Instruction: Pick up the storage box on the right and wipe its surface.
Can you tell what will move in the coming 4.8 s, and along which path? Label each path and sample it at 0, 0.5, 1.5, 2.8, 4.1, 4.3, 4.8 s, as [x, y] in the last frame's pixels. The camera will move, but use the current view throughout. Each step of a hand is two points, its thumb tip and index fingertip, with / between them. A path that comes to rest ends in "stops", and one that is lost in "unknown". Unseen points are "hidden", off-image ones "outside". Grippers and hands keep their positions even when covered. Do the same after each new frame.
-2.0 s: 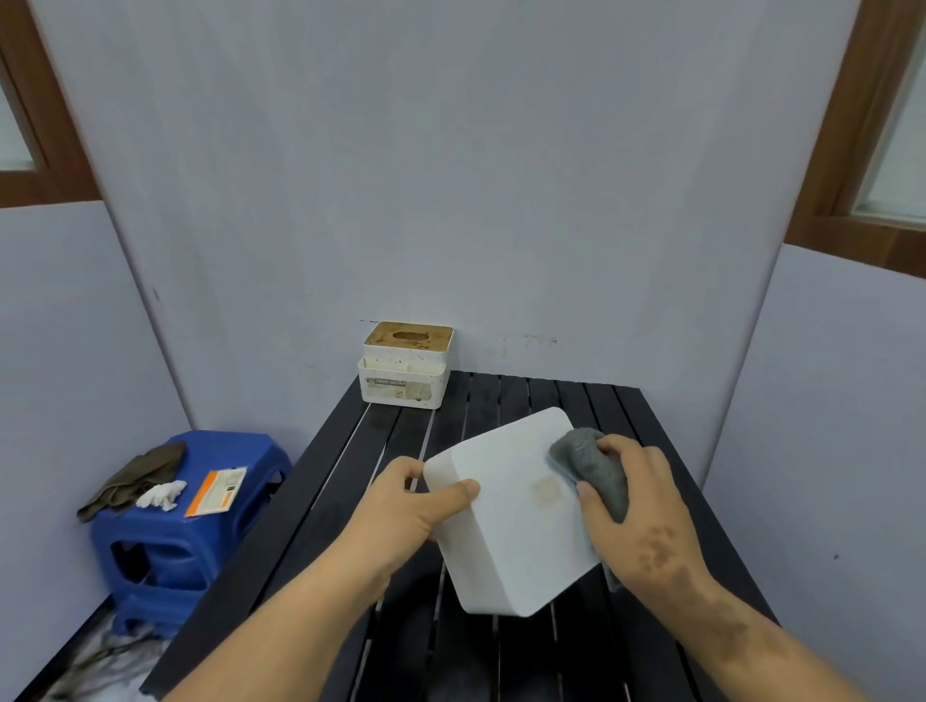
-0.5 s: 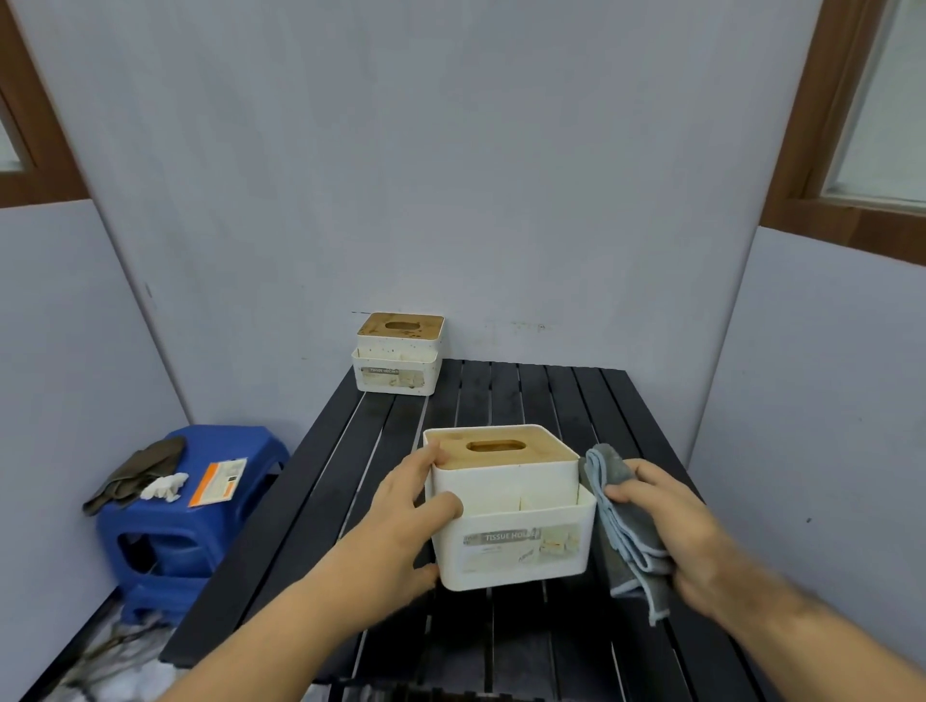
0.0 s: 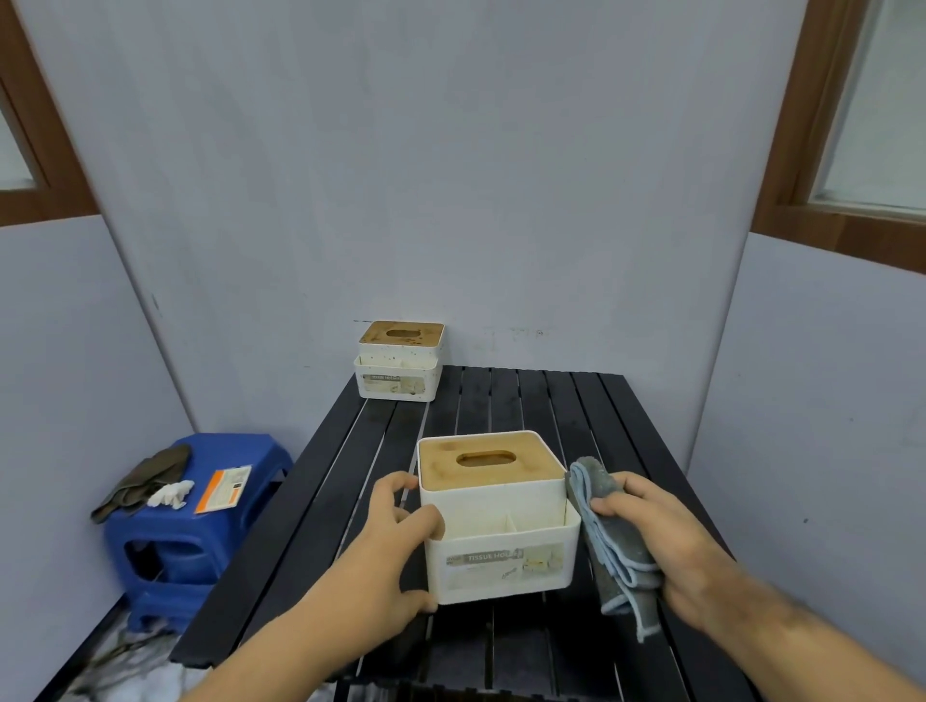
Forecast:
white storage box with wooden lid: [498, 515] [510, 511] [519, 523] [521, 525] [525, 386] [526, 373] [528, 368]
gray-blue cleaning cloth: [615, 541] [553, 477] [493, 454] [541, 443] [589, 395] [582, 384] [580, 373]
left hand: [441, 598]/[437, 548] [473, 559]/[456, 542] [478, 579]/[457, 574] [473, 583]/[450, 569] [505, 411]/[486, 369] [510, 390]/[493, 355] [513, 374]/[493, 349]
right hand: [592, 510]/[586, 509] [543, 506]/[542, 460] [485, 457]/[480, 440] [534, 436]/[534, 438] [558, 421]/[575, 367] [555, 404]/[570, 359] [555, 387]/[573, 347]

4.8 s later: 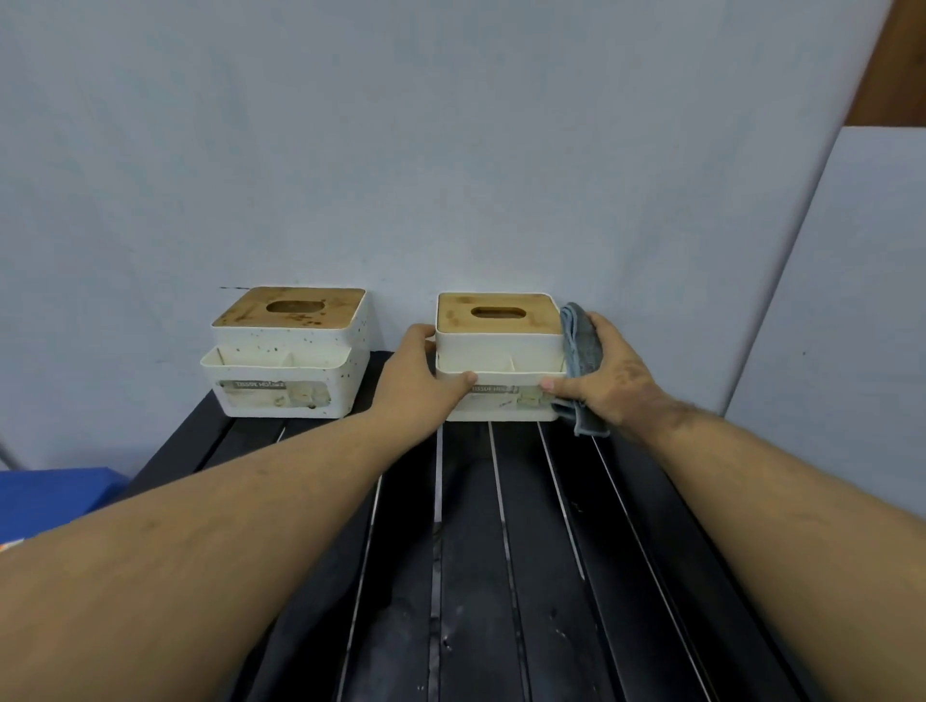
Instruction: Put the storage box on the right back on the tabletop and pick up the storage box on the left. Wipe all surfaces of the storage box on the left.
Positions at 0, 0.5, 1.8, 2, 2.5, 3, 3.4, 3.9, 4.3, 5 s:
white storage box with wooden lid: [288, 352] [306, 351] [407, 566] outside outside outside outside outside outside outside
gray-blue cleaning cloth: [582, 363] [462, 349] [596, 695] outside outside outside outside outside [493, 682] [482, 634]
left hand: [474, 370]/[441, 327] [295, 355]/[272, 314] outside/[228, 629] outside outside outside outside outside outside outside
right hand: [544, 387]/[569, 321] [429, 382]/[436, 292] outside/[550, 498] outside/[663, 688] outside outside outside outside [440, 672]/[440, 569] [462, 625]/[451, 538]

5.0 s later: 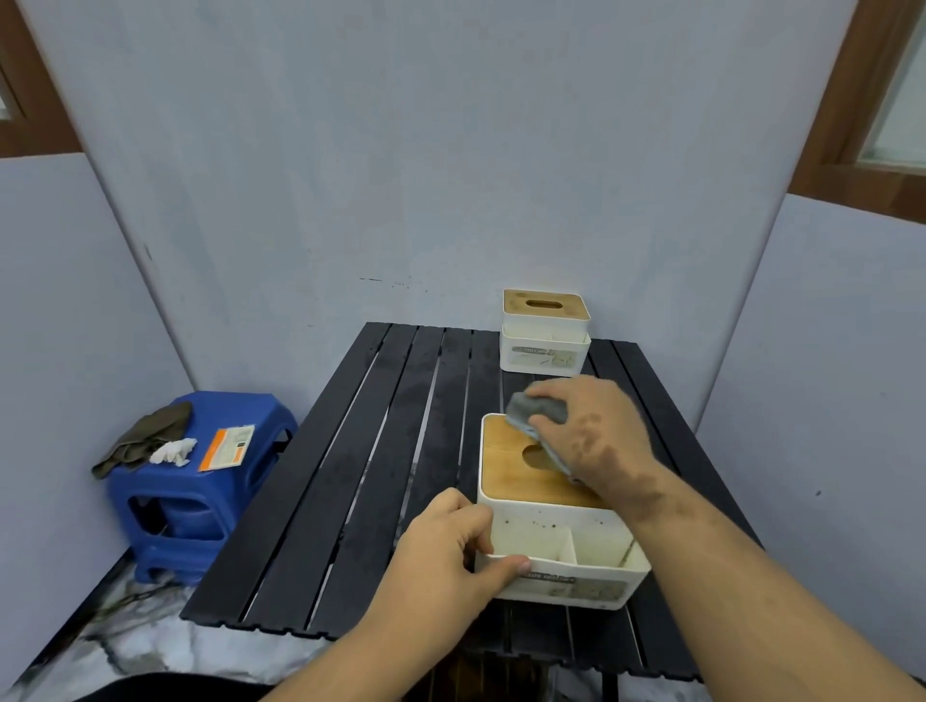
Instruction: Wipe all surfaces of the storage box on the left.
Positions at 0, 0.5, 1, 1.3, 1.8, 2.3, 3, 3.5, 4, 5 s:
gray-blue cleaning cloth: [538, 420] [529, 430] [628, 489] [660, 525] [522, 491] [497, 421] [627, 474] [552, 490] [633, 493] [594, 442]
right hand: [532, 412]/[527, 387] [520, 424]/[519, 400] [603, 492]/[586, 460] [627, 537]/[608, 499] [499, 481]/[484, 458] [492, 415]/[493, 393] [610, 468]/[582, 445] [528, 492]/[505, 475] [604, 507]/[576, 494] [591, 434]/[566, 425]

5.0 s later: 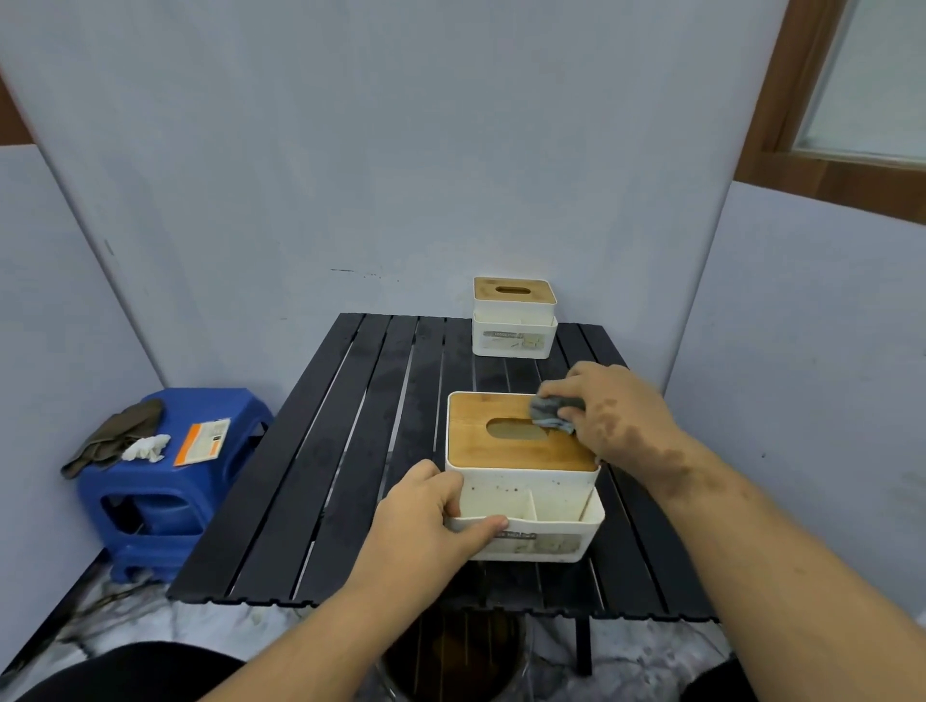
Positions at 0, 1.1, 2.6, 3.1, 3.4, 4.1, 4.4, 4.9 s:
gray-blue cleaning cloth: [557, 412] [555, 450] [466, 401] [576, 429] [599, 468] [506, 453] [630, 461] [628, 452]
left hand: [508, 517]/[446, 525] [508, 516]/[448, 524] [510, 521]/[449, 523] [512, 522]/[450, 520] [514, 527]/[450, 517] [509, 523]/[440, 521] [509, 522]/[453, 519] [484, 470]/[447, 474]
right hand: [554, 405]/[532, 398] [549, 455]/[519, 445] [468, 400]/[458, 385] [579, 421]/[549, 415] [589, 461]/[557, 450] [502, 452]/[474, 438] [598, 464]/[579, 436] [600, 448]/[598, 403]

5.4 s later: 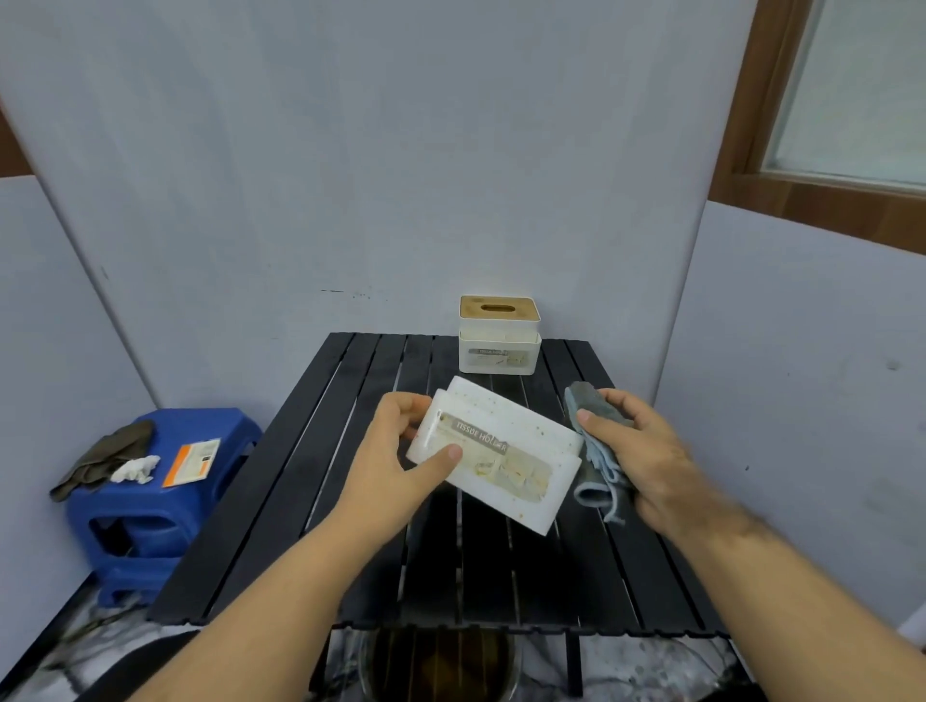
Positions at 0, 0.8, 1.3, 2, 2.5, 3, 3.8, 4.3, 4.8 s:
white storage box with wooden lid: [496, 454] [443, 458] [440, 459] [442, 461] [458, 463] [457, 461] [459, 456] stops
gray-blue cleaning cloth: [599, 441] [536, 505] [496, 445] [496, 461] [527, 460] [519, 448] [512, 460] [528, 407] [528, 413]
left hand: [461, 451]/[438, 406] [408, 398]/[407, 356] [431, 468]/[433, 416] [436, 470]/[436, 426] [456, 477]/[449, 433] [452, 470]/[447, 431] [459, 469]/[450, 432] [460, 467]/[453, 428] [459, 469]/[451, 437]
right hand: [577, 413]/[581, 400] [511, 467]/[523, 443] [477, 459]/[484, 406] [472, 473]/[490, 430] [501, 471]/[524, 421] [497, 454]/[519, 410] [485, 464]/[507, 427] [516, 409]/[528, 384] [495, 421]/[520, 385]

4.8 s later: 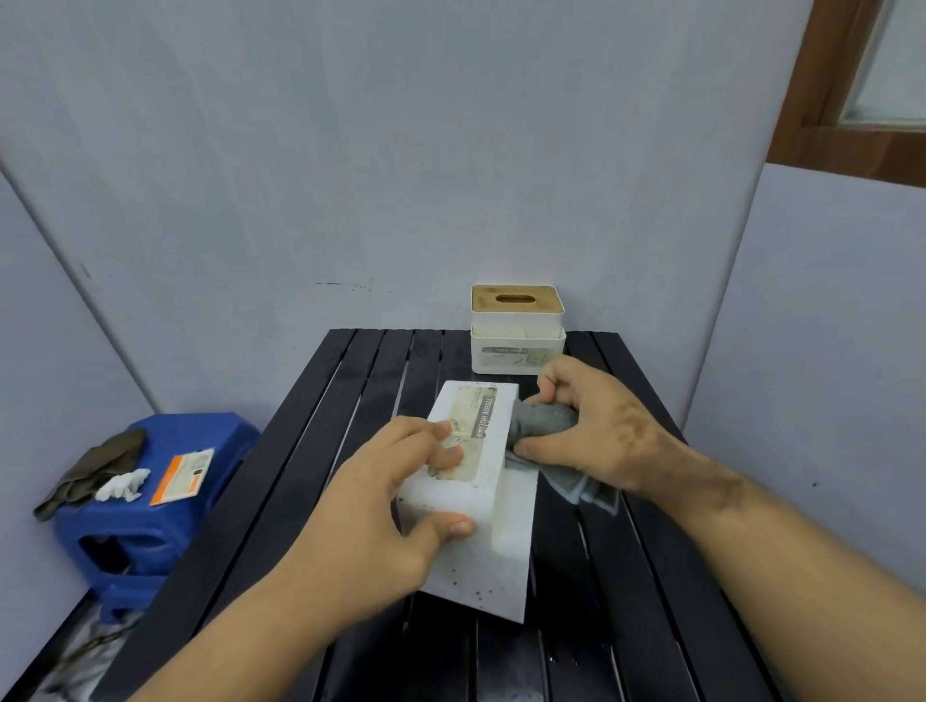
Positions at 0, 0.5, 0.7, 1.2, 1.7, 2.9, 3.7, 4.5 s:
white storage box with wooden lid: [470, 496] [477, 493] [476, 493] [481, 488] [485, 485] [482, 487] [483, 487] [477, 492]
gray-blue cleaning cloth: [556, 441] [546, 423] [547, 429] [541, 414] [539, 412] [579, 536] [547, 387] [518, 427]
left hand: [467, 524]/[457, 480] [472, 518]/[457, 485] [474, 517]/[456, 486] [483, 515]/[461, 481] [486, 511]/[465, 476] [491, 510]/[468, 476] [456, 481]/[441, 398] [466, 492]/[413, 385]
right hand: [514, 450]/[545, 406] [511, 423]/[549, 388] [507, 432]/[540, 397] [511, 411]/[546, 382] [511, 414]/[548, 380] [594, 564]/[588, 509] [539, 402]/[550, 345] [500, 429]/[513, 376]

